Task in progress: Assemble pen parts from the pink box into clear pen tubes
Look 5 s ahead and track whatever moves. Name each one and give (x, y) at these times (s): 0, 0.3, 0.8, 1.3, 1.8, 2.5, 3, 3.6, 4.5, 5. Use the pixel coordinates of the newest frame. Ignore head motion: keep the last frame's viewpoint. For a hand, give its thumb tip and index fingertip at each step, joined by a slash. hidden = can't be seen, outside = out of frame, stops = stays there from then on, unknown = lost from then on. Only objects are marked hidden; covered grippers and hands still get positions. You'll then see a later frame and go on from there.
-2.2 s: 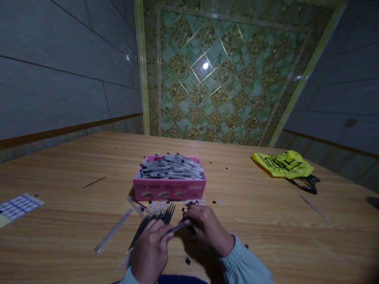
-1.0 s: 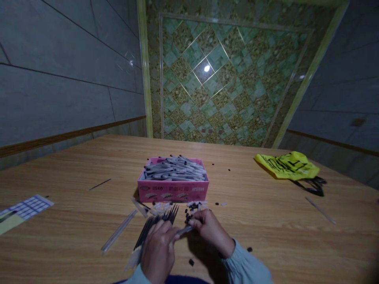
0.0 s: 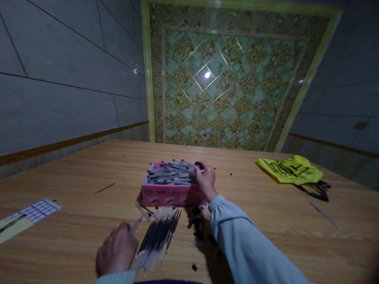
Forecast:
clear pen tube: (131, 232) (132, 233) (136, 220) (138, 215) (132, 215) (137, 214) (142, 215) (146, 212) (150, 216) (151, 218)
bunch of black ink refills: (158, 236) (158, 236) (158, 236) (158, 236) (162, 234) (173, 239) (172, 236) (171, 243) stops
left hand: (127, 235)/(130, 231) (132, 231)/(131, 234) (133, 224)/(136, 224) (145, 214)/(143, 210) (138, 213)/(137, 210) (143, 213)/(141, 210) (154, 211)/(156, 212) (152, 211)/(151, 210) (154, 214)/(153, 213) (154, 214)/(152, 213)
right hand: (196, 167)/(195, 164) (190, 169)/(189, 166) (197, 180)/(194, 176) (186, 231)/(179, 231) (145, 270)/(138, 248) outside/(139, 264) (153, 274)/(152, 261) (197, 218)/(193, 217) (179, 250)/(177, 249) (179, 254)/(175, 254)

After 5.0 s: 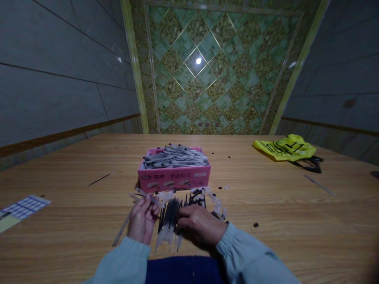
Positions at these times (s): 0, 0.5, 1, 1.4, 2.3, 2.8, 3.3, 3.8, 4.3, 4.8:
clear pen tube: (150, 199) (153, 199) (161, 203) (164, 206) (172, 208) (170, 207) (171, 206) (171, 206) (174, 207) (174, 207)
black ink refill: hidden (193, 195) (197, 196) (206, 183) hidden hidden hidden hidden hidden hidden
left hand: (154, 197)/(152, 196) (156, 200)/(155, 197) (162, 200)/(162, 198) (170, 207)/(174, 197) (174, 212)/(181, 199) (172, 210)/(177, 199) (172, 210)/(177, 199) (173, 210)/(178, 199) (174, 212)/(179, 203) (173, 213)/(179, 203)
right hand: (184, 232)/(180, 232) (196, 196)/(193, 193) (200, 199)/(199, 195) (216, 182)/(218, 177) (198, 185)/(197, 180) (208, 200)/(206, 198) (204, 210)/(203, 208) (201, 213)/(199, 212) (191, 195)/(189, 188) (191, 196)/(191, 192)

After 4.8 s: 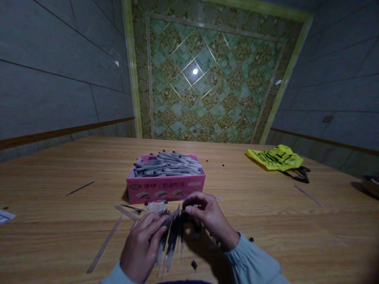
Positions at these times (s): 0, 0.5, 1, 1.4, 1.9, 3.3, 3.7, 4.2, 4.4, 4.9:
clear pen tube: (166, 221) (167, 222) (168, 223) (167, 224) (167, 224) (147, 208) (145, 213) (147, 214) stops
left hand: (164, 228)/(171, 217) (165, 228)/(172, 219) (165, 229)/(172, 222) (164, 228)/(171, 223) (163, 228)/(171, 224) (154, 215)/(154, 206) (150, 214)/(148, 207) (151, 214)/(149, 209) stops
right hand: (185, 209)/(185, 204) (185, 210)/(182, 208) (184, 212)/(182, 211) (181, 213)/(185, 218) (181, 214)/(187, 220) (202, 213)/(198, 212) (199, 217)/(200, 216) (198, 216)/(200, 216) (198, 218)/(198, 216) (193, 206)/(190, 200)

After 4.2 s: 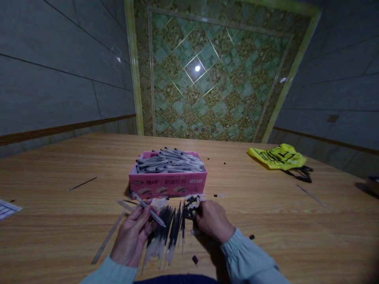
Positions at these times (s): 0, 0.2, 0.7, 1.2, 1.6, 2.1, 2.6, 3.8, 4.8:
clear pen tube: (149, 209) (149, 210) (150, 210) (144, 209) (149, 214) (152, 217) (152, 218) (151, 220) (182, 175)
clear pen cap: hidden hidden hidden (173, 220) (174, 218) (175, 221) (179, 222) (180, 222) (194, 178)
left hand: (153, 210)/(151, 204) (153, 210)/(151, 204) (152, 209)/(152, 204) (152, 208)/(150, 206) (156, 210)/(153, 209) (159, 215)/(156, 213) (165, 217)/(159, 219) (163, 219)/(157, 218) (156, 207)/(157, 204)
right hand: (199, 213)/(201, 213) (199, 215)/(199, 213) (195, 203)/(191, 196) (173, 219)/(178, 214) (171, 220)/(180, 215) (180, 224)/(174, 220) (176, 218)/(182, 225) (179, 217)/(183, 221) (195, 179)/(194, 179)

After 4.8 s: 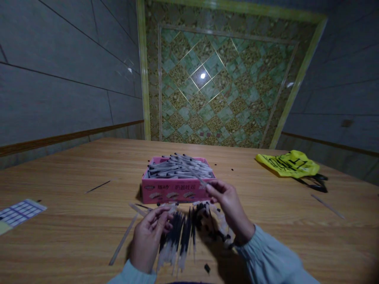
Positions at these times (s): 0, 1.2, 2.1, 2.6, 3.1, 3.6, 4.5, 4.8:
clear pen tube: (192, 181) (201, 165) hidden hidden hidden hidden hidden hidden
clear pen tube: (124, 239) (124, 239) (127, 240) (162, 214) (155, 212) (155, 213) (165, 219) (166, 218)
left hand: (169, 212)/(169, 209) (168, 212)/(169, 210) (131, 234)/(122, 236) (163, 219)/(163, 208) (158, 216)/(159, 208) (158, 215)/(159, 209) (170, 220)/(169, 218) (167, 220)/(166, 217)
right hand: (205, 185)/(204, 185) (211, 163)/(212, 163) (203, 218)/(199, 210) (196, 246)/(195, 249) (196, 247)/(197, 252) (199, 243)/(195, 244) (208, 239)/(205, 235) (199, 225)/(197, 216)

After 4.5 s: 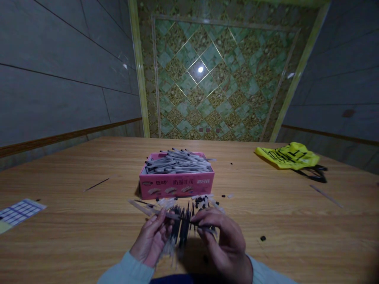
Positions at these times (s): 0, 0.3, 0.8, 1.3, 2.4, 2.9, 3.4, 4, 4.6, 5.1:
clear pen tube: (163, 214) (164, 213) (154, 208) (163, 212) (167, 215) (167, 216) (168, 219) stops
small black end plug: hidden hidden hidden (199, 214) (189, 223) (190, 224) (191, 224) hidden hidden hidden
left hand: (168, 215)/(168, 212) (165, 215)/(165, 212) (154, 212)/(154, 206) (164, 214)/(164, 210) (172, 218)/(169, 214) (175, 217)/(169, 216) (179, 218)/(175, 221) stops
right hand: (205, 231)/(201, 228) (196, 218)/(194, 209) (209, 220)/(209, 218) (200, 213)/(199, 211) (191, 227)/(195, 220) (189, 228)/(194, 222) (190, 224)/(194, 222) (194, 219)/(195, 233) (193, 221)/(196, 235) (192, 223)/(193, 237)

